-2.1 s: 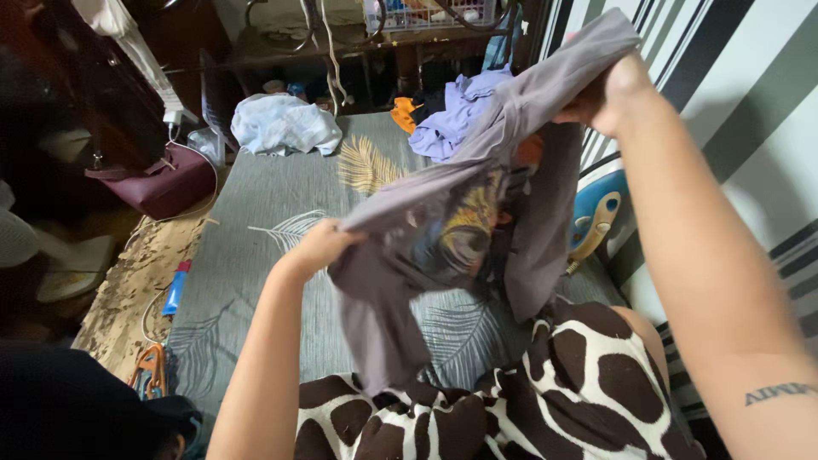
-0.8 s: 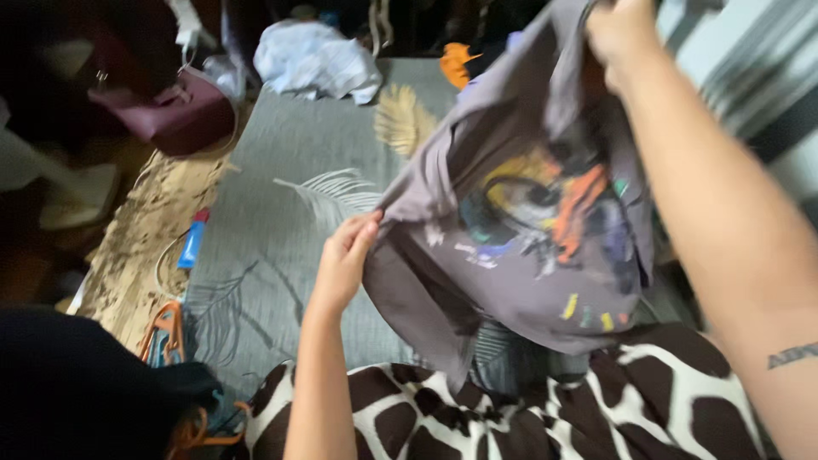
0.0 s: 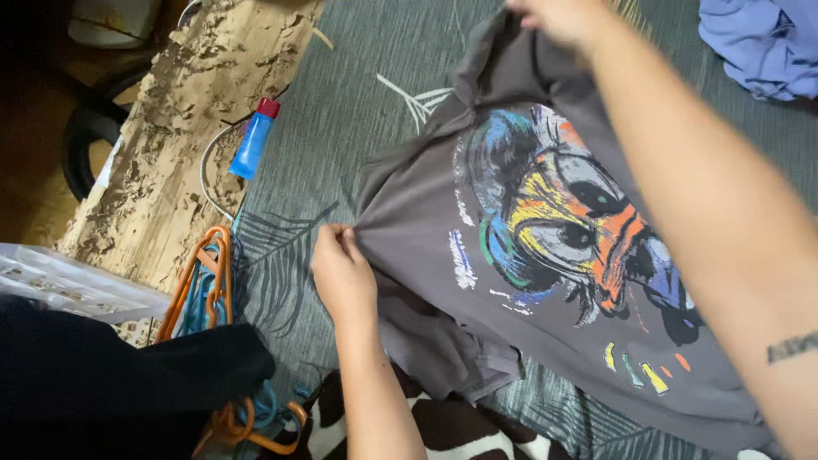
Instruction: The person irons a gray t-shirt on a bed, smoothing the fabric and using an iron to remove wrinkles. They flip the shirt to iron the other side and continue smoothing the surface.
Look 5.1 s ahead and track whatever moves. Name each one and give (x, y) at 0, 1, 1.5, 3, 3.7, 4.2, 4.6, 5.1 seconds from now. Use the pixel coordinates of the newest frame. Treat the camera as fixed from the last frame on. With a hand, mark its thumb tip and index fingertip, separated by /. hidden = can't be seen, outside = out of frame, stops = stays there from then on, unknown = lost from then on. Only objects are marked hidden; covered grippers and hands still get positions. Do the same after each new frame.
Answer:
gray t-shirt with duck print: (562, 243) (600, 261) stops
iron power cord: hidden (727, 392) (799, 412) outside outside outside outside outside
left hand: (347, 229)/(347, 232) (680, 419)/(698, 403) outside outside outside outside outside outside
right hand: (529, 32)/(539, 5) (776, 379)/(783, 365) outside/(814, 407) outside outside outside outside outside

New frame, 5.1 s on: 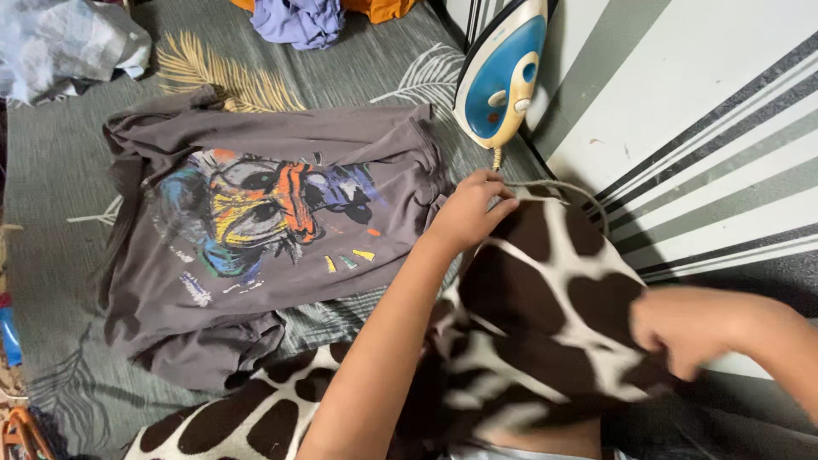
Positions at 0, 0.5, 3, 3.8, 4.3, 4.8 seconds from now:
gray t-shirt with duck print: (272, 220) (272, 220) (282, 181) (257, 157) (242, 158) (240, 161)
iron power cord: (550, 185) (470, 189) (464, 164) stops
left hand: (514, 206)/(509, 199) (462, 202)/(454, 189) (238, 115)/(211, 85) (216, 274)/(192, 262) (235, 306)/(192, 279) (208, 313)/(209, 300)
right hand: (671, 370)/(660, 346) (461, 176)/(461, 173) unknown

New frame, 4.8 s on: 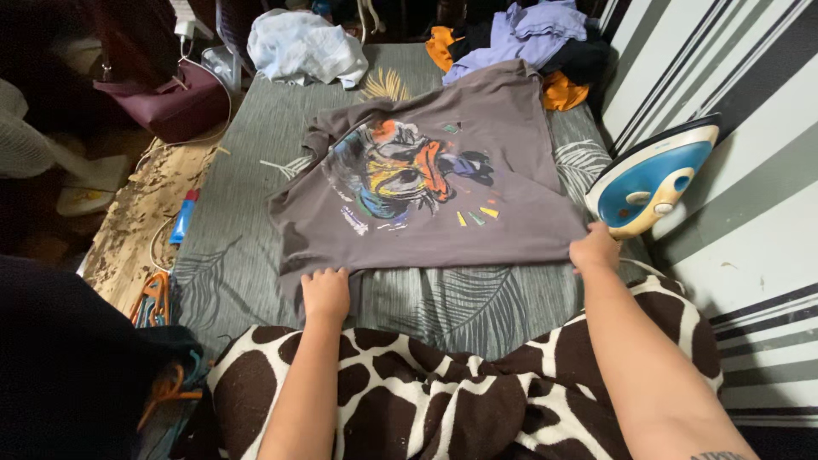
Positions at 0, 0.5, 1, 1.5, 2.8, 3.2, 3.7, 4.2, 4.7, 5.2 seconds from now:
gray t-shirt with duck print: (428, 179) (418, 175) (414, 167) (409, 173) (399, 172) (398, 171) (396, 174) (394, 177) (400, 185) (401, 183)
left hand: (338, 285)/(342, 275) (337, 271)/(341, 264) (291, 277)/(278, 277) (289, 281)/(290, 296) (233, 176)/(236, 176) (227, 175)/(230, 172) (296, 243)/(296, 237) (303, 338)/(259, 294) (284, 309)/(284, 299) (284, 330)/(271, 328)
right hand: (581, 241)/(593, 224) (503, 243)/(505, 214) (351, 302)/(340, 285) (397, 307)/(396, 303) (275, 297)/(283, 294) (262, 297)/(263, 294) (362, 287)/(347, 277) (349, 282)/(346, 276) (364, 285)/(361, 279) (355, 293)/(360, 292)

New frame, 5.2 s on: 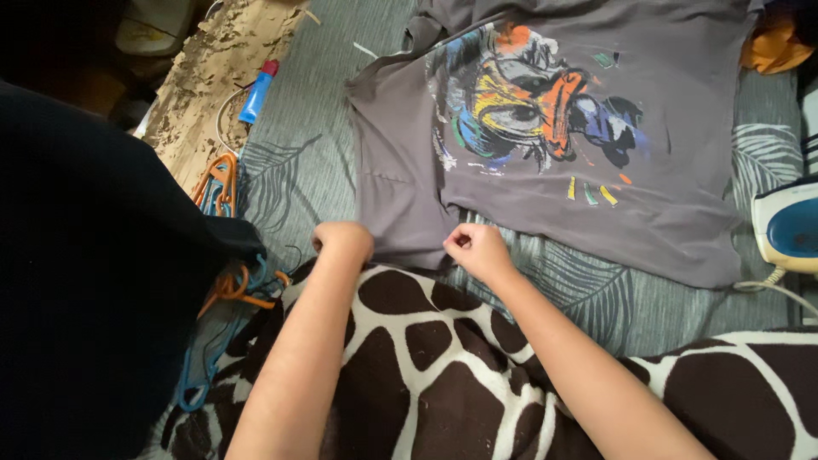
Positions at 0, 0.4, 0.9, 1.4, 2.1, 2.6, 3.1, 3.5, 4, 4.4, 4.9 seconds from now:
left hand: (365, 260)/(349, 253) (365, 177)/(343, 182) (366, 168)/(357, 173) (379, 209)/(363, 221) (368, 222)/(362, 231) (436, 197)/(435, 173) (435, 203)/(447, 182) (444, 208)/(449, 184) (469, 221)/(473, 186) (473, 221)/(479, 187) (579, 193)/(579, 156)
right hand: (448, 244)/(452, 244) (486, 219)/(487, 203) (533, 196)/(526, 193) (450, 267)/(438, 249) (496, 232)/(498, 231) (696, 209)/(743, 191) (740, 167)/(774, 152) (691, 238)/(716, 217) (738, 280)/(745, 250) (733, 209)/(749, 193) (704, 156)/(706, 148)

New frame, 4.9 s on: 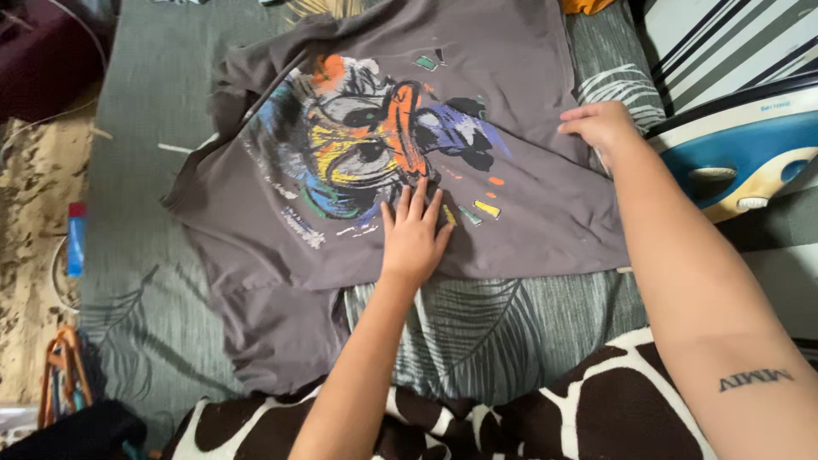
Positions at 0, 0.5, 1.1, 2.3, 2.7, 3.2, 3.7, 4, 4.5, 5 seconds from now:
gray t-shirt with duck print: (390, 147) (398, 156) (399, 152) (401, 144) (407, 143) (405, 152) stops
blue and white clothes iron: (739, 156) (739, 156) (739, 156) (739, 156) (739, 156) (775, 147) (603, 215) (505, 239) (523, 245) (444, 242)
iron power cord: (625, 270) (625, 270) (625, 270) (625, 270) (625, 270) (689, 307) (754, 318) (775, 332) (661, 208) (566, 224)
left hand: (451, 230)/(437, 191) (479, 232)/(449, 175) (509, 278)/(499, 230) (541, 301)/(550, 259) (619, 312)/(643, 276) (625, 309)/(640, 282) (517, 319)/(536, 286) (461, 327)/(467, 289) (409, 297)/(391, 259) (414, 296)/(372, 262)
right hand: (565, 129)/(564, 118) (590, 76)/(585, 66) (539, 262)/(510, 196) (665, 248)/(653, 231) (774, 207)/outside (776, 206)/(813, 183) (648, 231)/(628, 181) (518, 255)/(489, 227) (531, 258)/(497, 225) (436, 247)/(422, 217)

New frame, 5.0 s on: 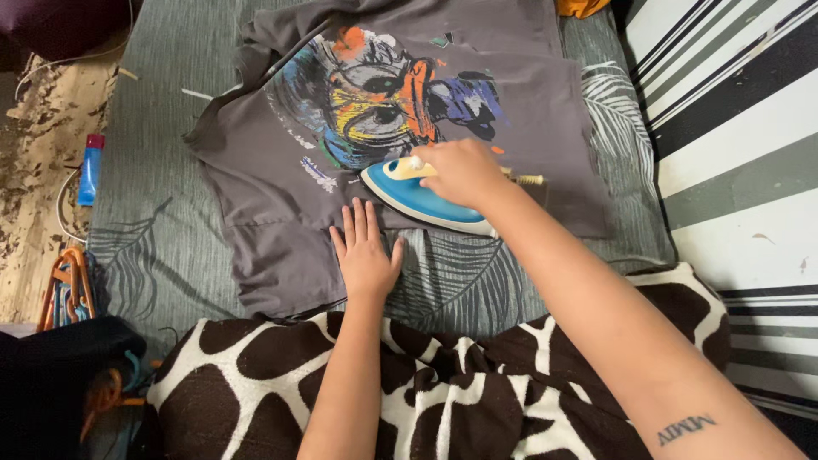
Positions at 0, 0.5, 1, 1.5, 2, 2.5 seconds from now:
blue and white clothes iron: (432, 194) (475, 216) (412, 190) (494, 214) (460, 173) (505, 225)
iron power cord: (539, 181) (721, 284) (626, 255) (727, 296) (638, 269) (725, 289)
left hand: (401, 240)/(365, 204) (392, 241)/(359, 206) (390, 240)/(359, 206) (413, 245)/(411, 210) (415, 246)/(410, 211) (437, 254)/(439, 221)
right hand: (425, 187)/(415, 159) (473, 215)/(453, 182) (406, 178)/(396, 148) (487, 200)/(482, 167) (457, 147)/(465, 127) (501, 207)/(499, 166)

